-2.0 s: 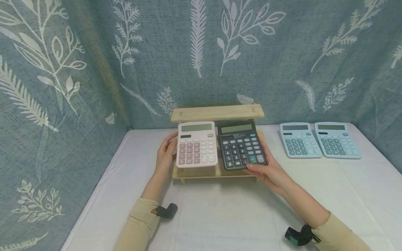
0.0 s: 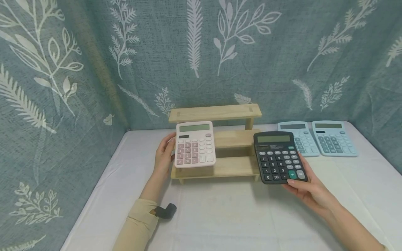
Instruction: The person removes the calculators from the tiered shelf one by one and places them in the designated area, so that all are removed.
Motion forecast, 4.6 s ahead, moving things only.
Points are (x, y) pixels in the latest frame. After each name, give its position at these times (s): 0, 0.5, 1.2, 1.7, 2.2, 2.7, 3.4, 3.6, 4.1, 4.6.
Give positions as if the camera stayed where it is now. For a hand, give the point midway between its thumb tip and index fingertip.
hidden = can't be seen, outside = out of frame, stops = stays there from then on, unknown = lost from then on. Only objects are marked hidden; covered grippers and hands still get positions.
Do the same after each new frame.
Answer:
black calculator: (280, 158) (295, 159) (310, 165) (314, 169) (314, 170) (315, 170) (315, 172) stops
right hand: (282, 165) (298, 166) (313, 170) (315, 172) (318, 173) (320, 175) (318, 179) (318, 181) (319, 185) (320, 188)

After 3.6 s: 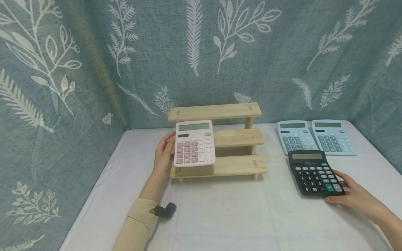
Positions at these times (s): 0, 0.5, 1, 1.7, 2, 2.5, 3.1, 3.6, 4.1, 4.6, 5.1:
right hand: (317, 180) (318, 184) (319, 187) (320, 185) (304, 177) (256, 168) (220, 161) (206, 154) (200, 149) (197, 148) (197, 148)

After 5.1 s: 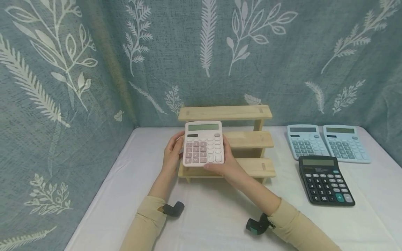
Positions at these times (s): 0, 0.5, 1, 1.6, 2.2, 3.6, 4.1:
pink calculator: (203, 144) (204, 145) (210, 148) (223, 154) (239, 160) (283, 172) (304, 170)
right hand: (206, 148) (207, 149) (213, 152) (226, 158) (242, 164) (286, 174) (306, 174)

